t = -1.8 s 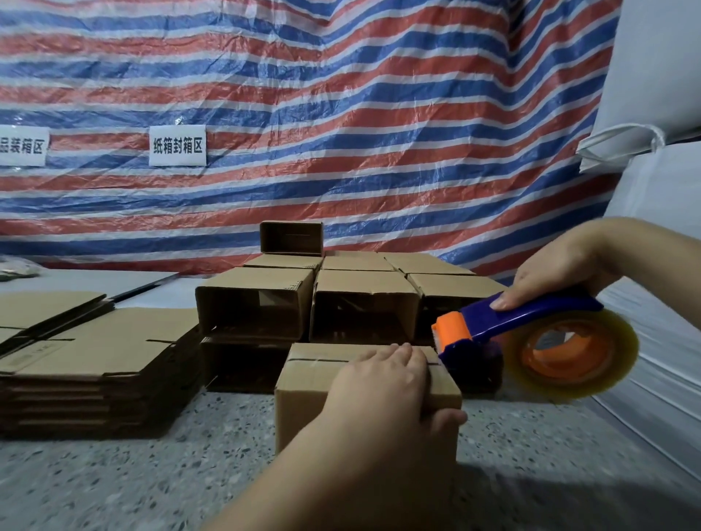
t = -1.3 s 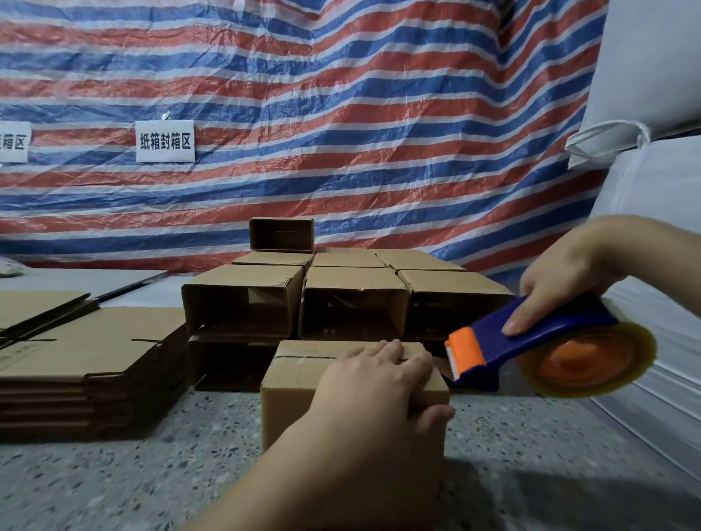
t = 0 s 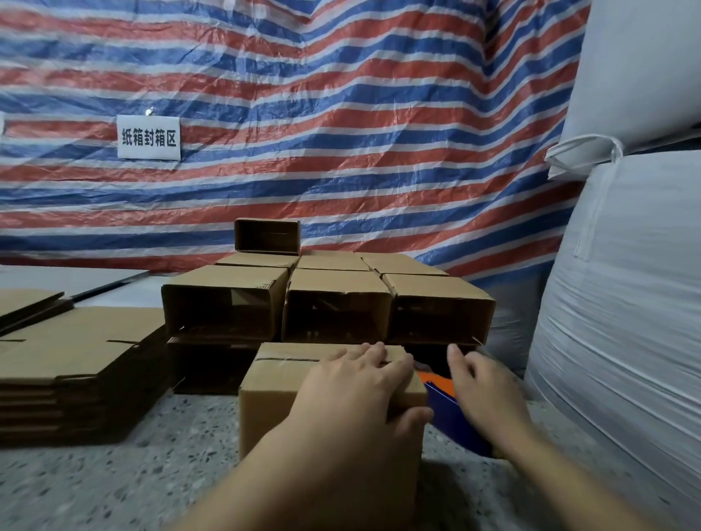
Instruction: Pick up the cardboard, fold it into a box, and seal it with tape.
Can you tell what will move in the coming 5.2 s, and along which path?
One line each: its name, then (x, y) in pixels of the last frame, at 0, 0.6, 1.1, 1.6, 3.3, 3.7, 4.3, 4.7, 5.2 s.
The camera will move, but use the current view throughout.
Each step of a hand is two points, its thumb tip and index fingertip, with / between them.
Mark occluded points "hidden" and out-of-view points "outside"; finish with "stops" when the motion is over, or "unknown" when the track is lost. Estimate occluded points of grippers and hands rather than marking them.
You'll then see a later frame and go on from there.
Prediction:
brown cardboard box: (331, 427) (331, 431) (330, 433) (333, 435) hidden (265, 181) (258, 225) (258, 239) (254, 238)
left hand: (432, 403)/(418, 340) (432, 401)/(415, 336) (420, 411)/(403, 317) (327, 381)/(281, 292) unknown
right hand: (453, 336)/(449, 379) (410, 361)/(386, 381) (422, 365)/(397, 342) (416, 360)/(390, 367) unknown

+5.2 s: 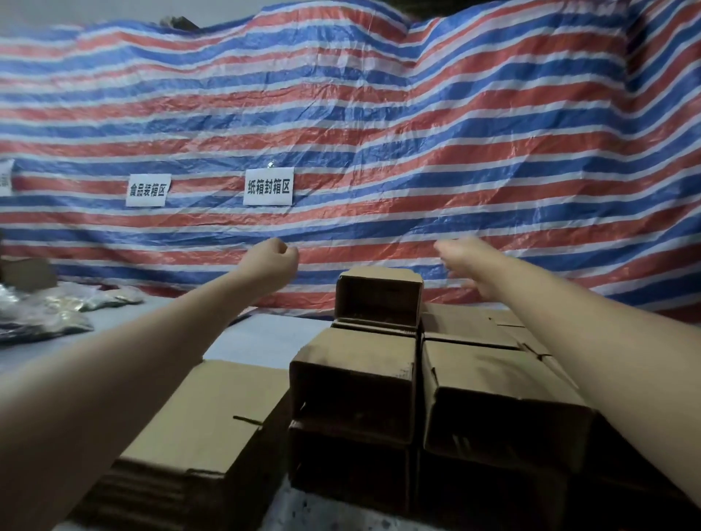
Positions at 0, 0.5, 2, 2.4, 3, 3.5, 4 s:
brown cardboard box (folded from flat): (208, 414) (198, 407) (389, 170) (480, 265) (496, 489) outside outside
left hand: (293, 245)/(290, 265) (260, 465)/(233, 424) (333, 199)/(364, 139) (406, 187)/(421, 172) (445, 374)/(424, 375) (441, 458)/(434, 457) (438, 450)/(458, 432)
right hand: (439, 243)/(444, 252) (421, 274)/(423, 308) (585, 105)/(542, 130) outside/(679, 118) outside (682, 488)/(681, 489) (695, 465)/(657, 509)

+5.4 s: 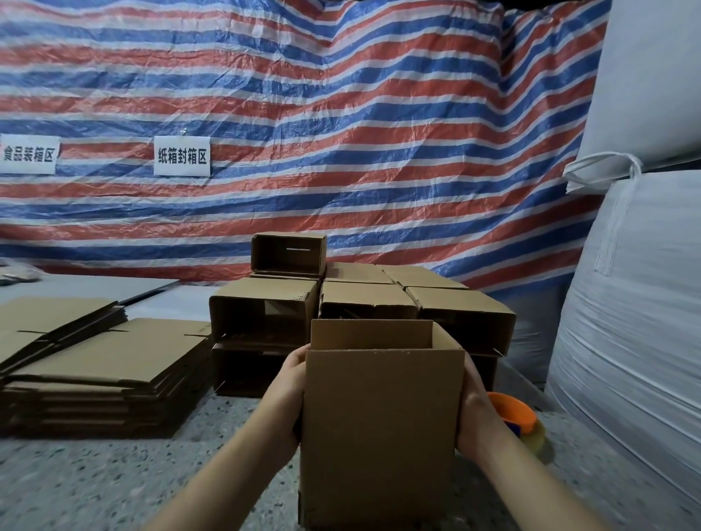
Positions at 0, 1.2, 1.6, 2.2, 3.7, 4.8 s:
blue and orange tape dispenser: (513, 422) (513, 422) (513, 422) (513, 422) (513, 422) (480, 377)
left hand: (337, 359)/(333, 350) (308, 351)/(341, 344) (329, 350)/(340, 362) (333, 361)/(320, 318) (412, 388)/(401, 354) (410, 390)/(401, 359)
right hand: (452, 340)/(418, 353) (426, 365)/(419, 380) (433, 357)/(415, 382) (427, 355)/(416, 333) (439, 340)/(417, 350) (472, 360)/(489, 385)

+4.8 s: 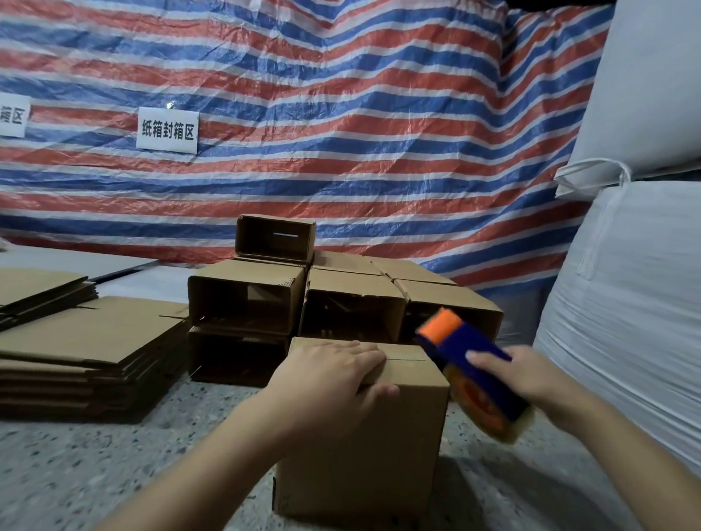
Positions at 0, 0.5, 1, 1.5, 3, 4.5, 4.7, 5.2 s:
blue and orange tape dispenser: (478, 372) (418, 284) (403, 303) (397, 302) (414, 318) (392, 321) (393, 322) (458, 330)
left hand: (398, 383)/(388, 351) (402, 374)/(390, 345) (298, 267)/(329, 299) (325, 278)/(330, 292) (283, 313)/(282, 323) (309, 331)/(303, 362) (307, 336)/(310, 360) (305, 340)/(306, 367)
right hand: (460, 355)/(475, 381) (414, 233)/(399, 264) (394, 254)/(383, 288) (386, 255)/(378, 284) (377, 278)/(388, 290) (348, 293)/(363, 302) (347, 293)/(365, 305) (415, 318)/(434, 324)

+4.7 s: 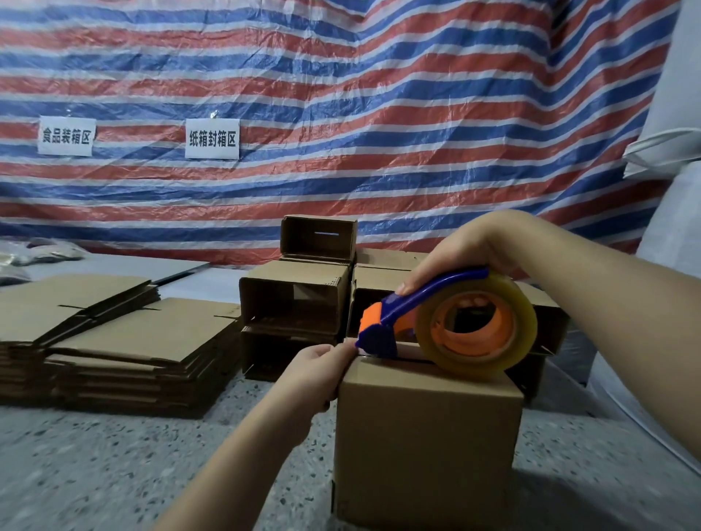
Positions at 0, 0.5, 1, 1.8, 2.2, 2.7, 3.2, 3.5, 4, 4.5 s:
blue and orange tape dispenser: (458, 323) (536, 332) (551, 335) (631, 361) (653, 356) (670, 427) (541, 398) (541, 407) (611, 438) (611, 438)
left hand: (358, 337)/(361, 362) (356, 341)/(358, 369) (448, 384)/(432, 330) (524, 409)/(475, 330) (536, 415)/(490, 355) (532, 411)/(506, 358) (531, 408)/(516, 348) (532, 412)/(514, 354) (528, 408)/(513, 352) (525, 406)/(491, 348)
right hand: (401, 292)/(418, 304) (479, 318)/(496, 324) (480, 315)/(497, 323) (550, 330)/(565, 350) (578, 328)/(578, 344) (589, 428)/(604, 402) (497, 405)/(530, 409) (497, 405)/(531, 417) (502, 350)/(483, 376) (495, 374)/(472, 397)

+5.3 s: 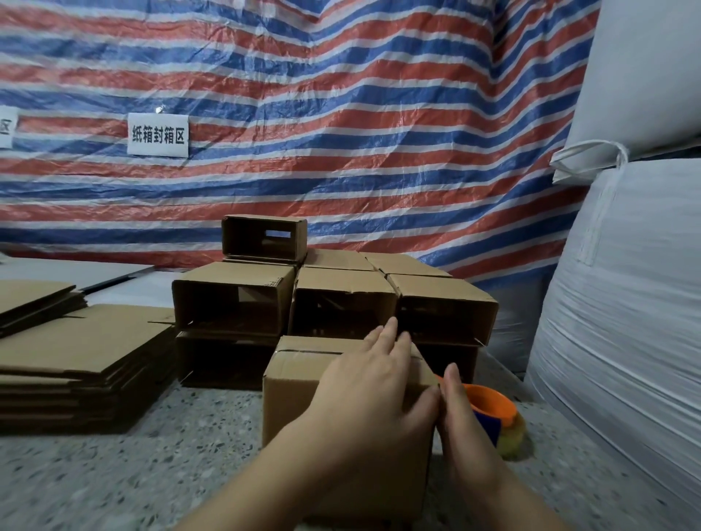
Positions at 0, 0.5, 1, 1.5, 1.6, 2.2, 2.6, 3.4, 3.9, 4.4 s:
brown cardboard box (folded from flat): (348, 425) (345, 428) (344, 418) (339, 429) (340, 431) (357, 252) (364, 191) (343, 227) (338, 231) (338, 231)
left hand: (440, 379)/(418, 316) (307, 363)/(322, 345) (288, 378)/(306, 364) (288, 373)/(292, 402) (270, 367)/(278, 395) (265, 187)/(287, 223) (337, 176)/(321, 144) (319, 219)/(320, 217) (324, 198)/(319, 198) (291, 193)/(271, 223)
right hand: (442, 367)/(396, 357) (417, 385)/(420, 337) (416, 360)/(400, 342) (394, 363)/(405, 394) (411, 364)/(407, 405) (438, 210)/(394, 221) (415, 158)/(393, 178) (367, 221)/(359, 220) (373, 200)/(377, 208) (374, 191)/(363, 209)

